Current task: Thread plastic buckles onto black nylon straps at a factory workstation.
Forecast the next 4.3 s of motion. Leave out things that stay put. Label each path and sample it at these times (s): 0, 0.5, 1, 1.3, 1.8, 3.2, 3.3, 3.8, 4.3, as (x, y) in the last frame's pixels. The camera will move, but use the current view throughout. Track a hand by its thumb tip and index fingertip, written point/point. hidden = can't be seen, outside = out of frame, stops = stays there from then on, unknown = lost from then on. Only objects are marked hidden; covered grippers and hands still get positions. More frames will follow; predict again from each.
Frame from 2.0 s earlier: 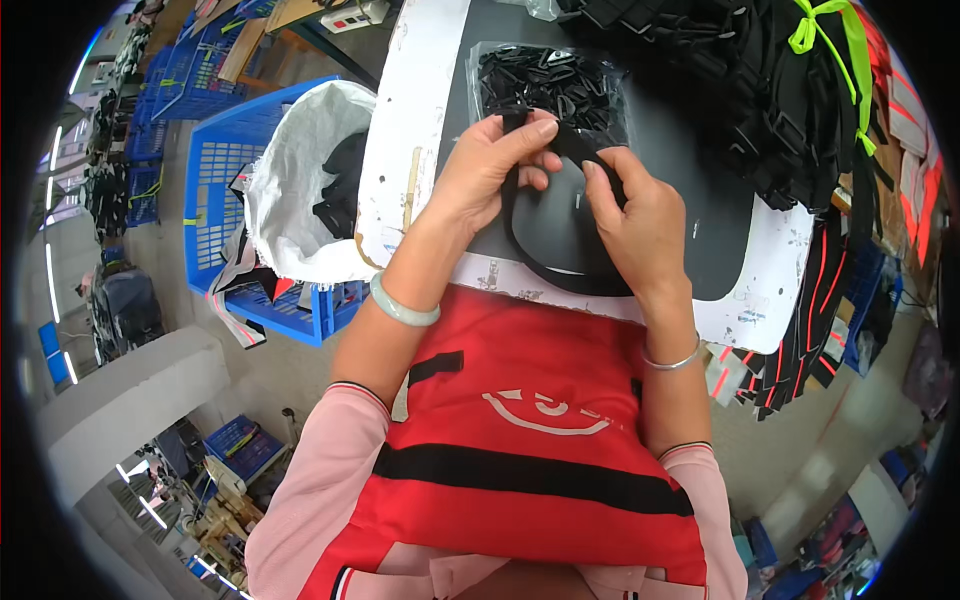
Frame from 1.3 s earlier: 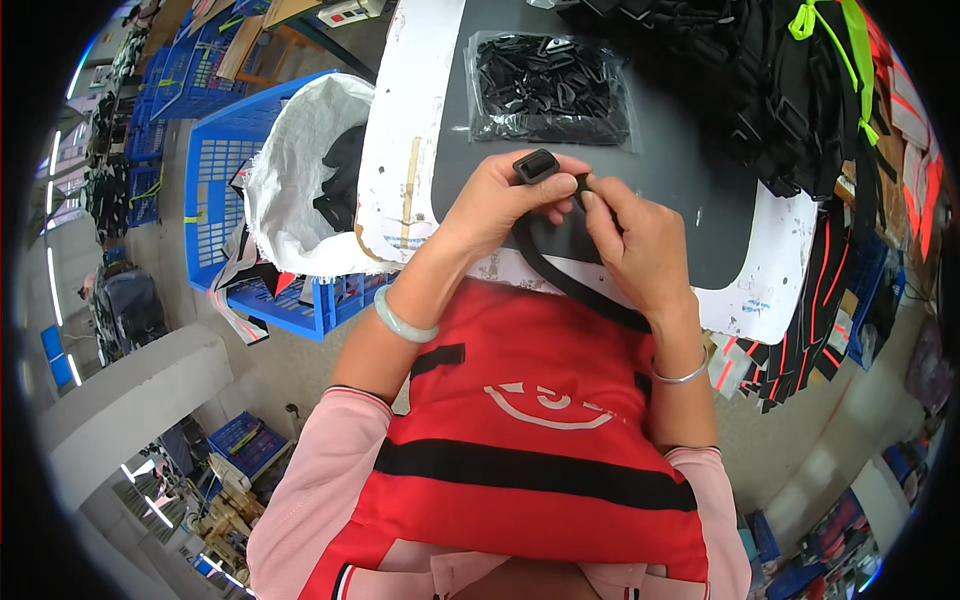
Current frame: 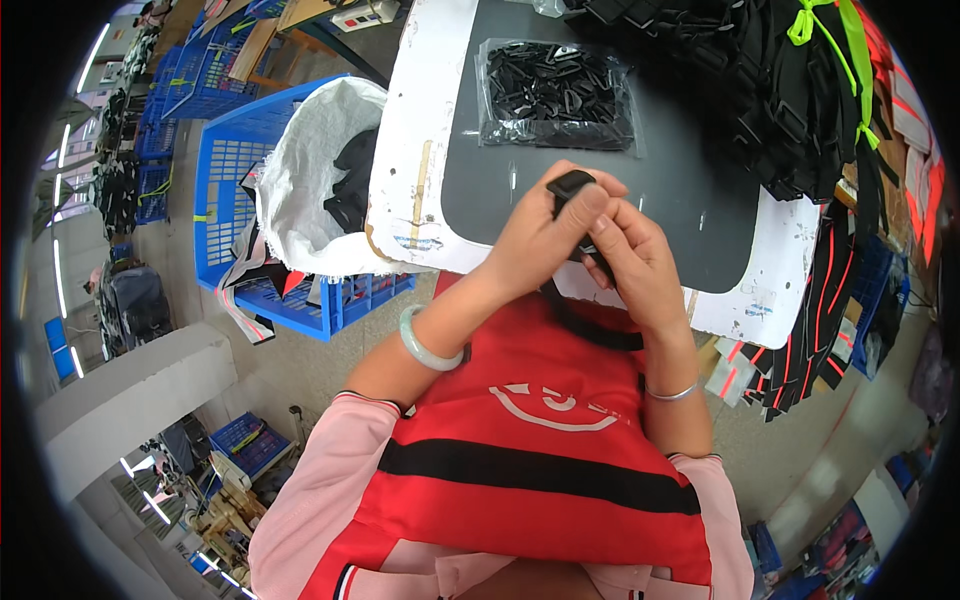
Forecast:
black nylon strap with slider: (597, 333) (596, 333) (658, 244) (624, 252) (607, 260) (593, 259) (586, 248) (387, 197) (366, 138)
left hand: (598, 181)/(612, 196) (627, 258)/(614, 203) (574, 266)/(574, 226) (596, 269)/(594, 233) (586, 276)/(598, 243) (593, 260)/(572, 247) (587, 249)/(574, 241) (150, 209)/(169, 165) (361, 148)/(354, 133)
right hand: (594, 219)/(587, 236) (630, 218)/(608, 206) (870, 292)/(873, 279) (653, 232)/(641, 248) (627, 238)/(634, 251) (608, 199)/(587, 200) (575, 226)/(581, 201) (569, 224)/(571, 184) (626, 46)/(601, 28)

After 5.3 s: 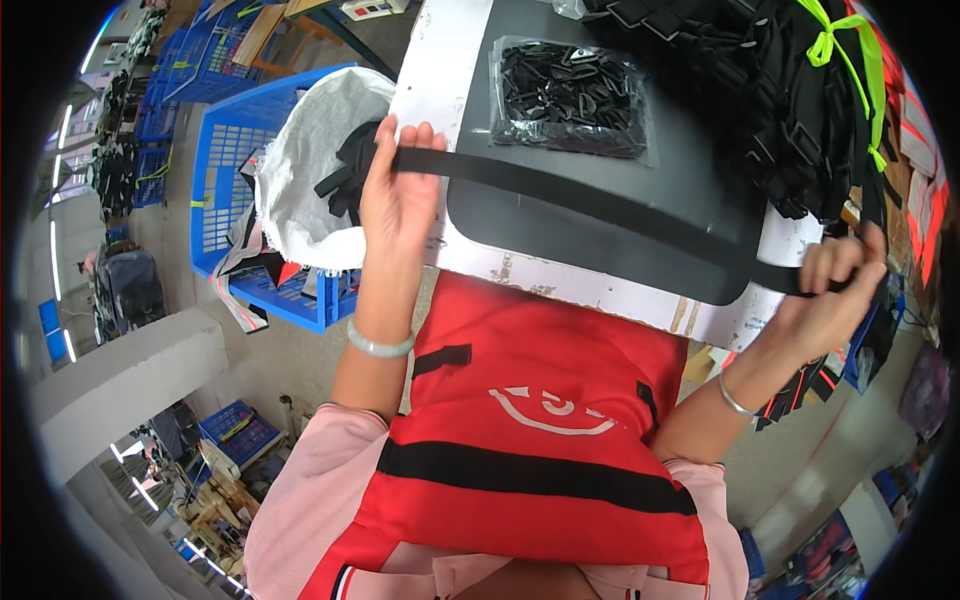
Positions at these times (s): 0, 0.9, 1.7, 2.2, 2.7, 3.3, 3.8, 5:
black nylon strap with slider: (622, 213) (581, 251) (570, 294) (573, 298) (576, 348) (647, 270) (626, 260) (472, 191)
left hand: (383, 136)/(391, 120) (590, 120)/(582, 120) (594, 201)/(596, 194) (559, 163)/(575, 171) (605, 249)/(612, 214) (579, 282)/(603, 241) (585, 280)/(604, 240) (248, 159)/(264, 140)
right hand: (881, 262)/(861, 221) (611, 147)/(623, 152) (617, 205)/(621, 205) (624, 243)/(623, 252) (611, 258)/(601, 265) (783, 294)/(764, 288) (650, 260)/(658, 279) (600, 242)/(611, 215)

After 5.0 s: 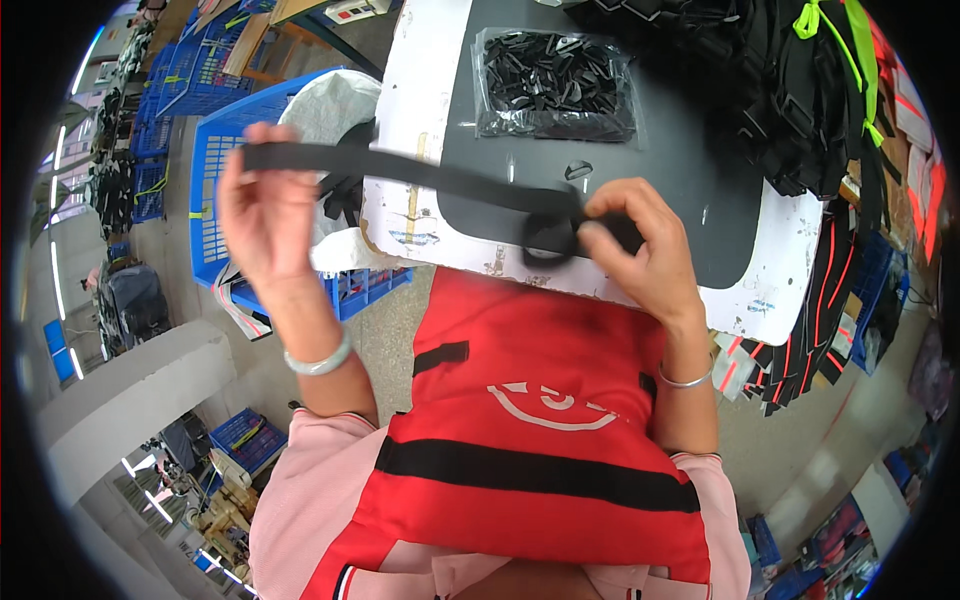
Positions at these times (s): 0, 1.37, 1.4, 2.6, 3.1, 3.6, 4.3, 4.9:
black nylon strap with slider: hidden (630, 33) (632, 36) (585, 219) (571, 224) (577, 243) (561, 244) (558, 283)
left hand: (235, 164)/(250, 144) (584, 82)/(589, 80) (584, 95)/(588, 90) (576, 99)/(561, 83) (587, 157)/(588, 144) (592, 192)/(596, 181) (555, 149)/(564, 163) (475, 131)/(576, 145)
right hand: (592, 228)/(602, 200) (635, 107)/(611, 90) (645, 111)/(622, 98) (655, 186)/(661, 189) (609, 166)/(614, 168) (617, 189)/(617, 179) (613, 227)/(617, 224) (600, 225)/(592, 239)

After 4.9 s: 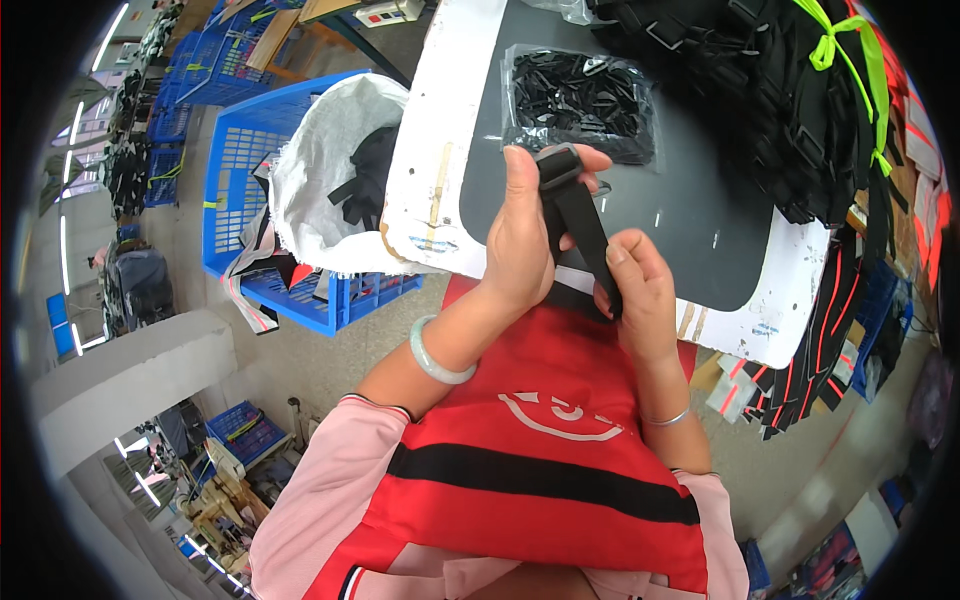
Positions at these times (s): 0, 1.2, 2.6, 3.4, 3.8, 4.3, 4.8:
black nylon strap with slider: (573, 298) (634, 246) (634, 277) (628, 266) (631, 264) (609, 293) (601, 225)
left hand: (503, 147)/(598, 167) (602, 265)/(614, 223) (585, 293)/(607, 250) (573, 282)/(606, 233) (577, 281)/(619, 234) (580, 300)/(627, 259) (575, 202)/(581, 210)
right hand: (616, 245)/(608, 258) (658, 247)/(666, 266) (685, 268)/(688, 289) (679, 251)/(671, 277) (662, 264)/(669, 272) (630, 293)/(636, 288) (598, 240)/(613, 211)

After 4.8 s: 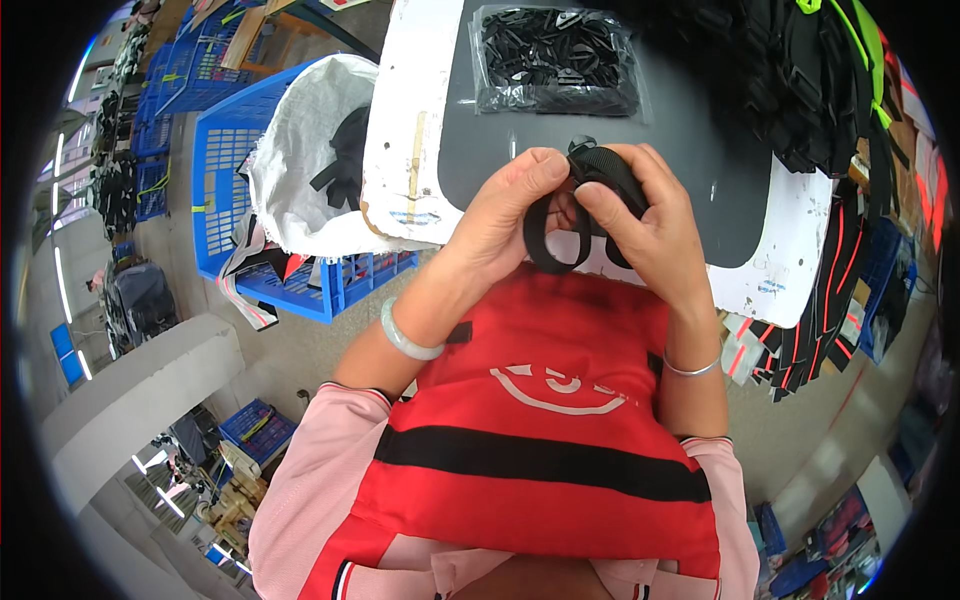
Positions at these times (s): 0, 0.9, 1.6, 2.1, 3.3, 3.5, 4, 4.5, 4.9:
black nylon strap with slider: (588, 180) (503, 156) (466, 189) (254, 129) hidden hidden hidden hidden hidden
black nylon strap with slider: hidden hidden hidden hidden hidden (634, 100) (601, 146) (449, 221) (549, 178)
black nylon strap with slider: hidden hidden hidden hidden hidden (682, 47) (668, 59) (666, 70) (664, 78)
left hand: (558, 157)/(566, 166) (275, 132)/(292, 94) (264, 152)/(275, 126) (213, 145)/(224, 124) (585, 174)/(590, 168) (606, 117)/(617, 105) (598, 166)/(600, 153) (340, 202)/(340, 202) (347, 173)/(355, 172)
right hand: (585, 195)/(600, 165) (630, 239)/(637, 199) (589, 250)/(596, 228) (714, 95)/(699, 75) (671, 52)/(663, 57) (637, 116)/(634, 124) (629, 109)/(610, 107) (619, 219)/(583, 217) (870, 224)/(862, 194)

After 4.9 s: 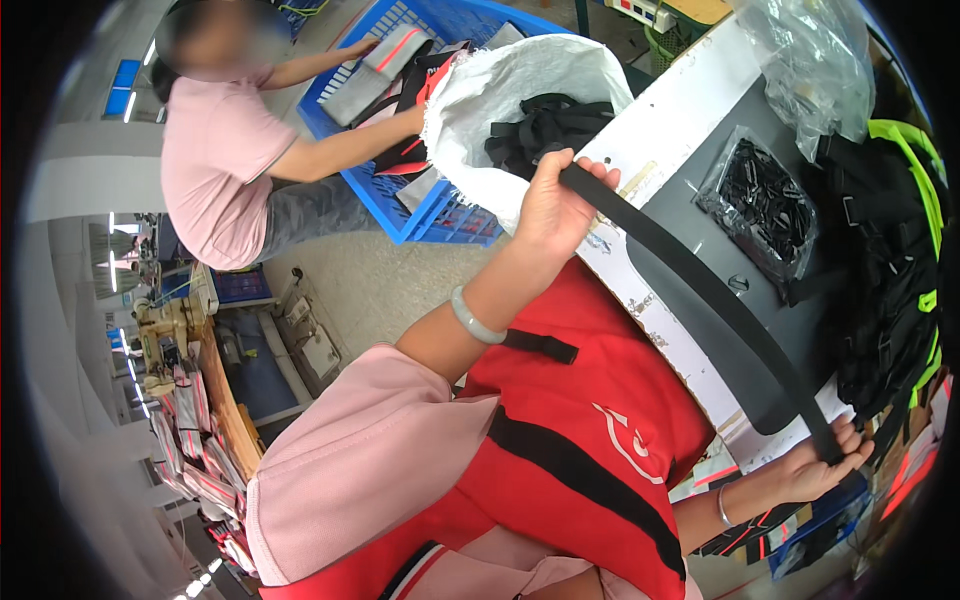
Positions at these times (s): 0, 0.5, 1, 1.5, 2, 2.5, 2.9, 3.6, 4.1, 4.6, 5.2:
black nylon strap with slider: (720, 292) (708, 364) (676, 374) (672, 391) (664, 406) (667, 415) (669, 418) (671, 423) (669, 391) (676, 382) (735, 352)
left hand: (569, 152)/(573, 156) (685, 189)/(695, 202) (733, 232)/(727, 225) (732, 282)/(739, 261) (750, 290)/(746, 295) (748, 288)/(755, 286) (748, 319)/(753, 316) (750, 323)/(745, 325) (716, 229)/(747, 275) (717, 341)/(733, 311) (699, 341)/(727, 318)
right hand: (861, 458)/(869, 436) (839, 402)/(817, 396) (783, 340)/(786, 336) (765, 340)/(767, 343) (764, 311)/(770, 308) (760, 321)/(755, 326) (756, 327)/(749, 334) (760, 323)/(754, 317) (726, 318)/(714, 324) (754, 332)/(743, 307) (786, 359)/(778, 368)

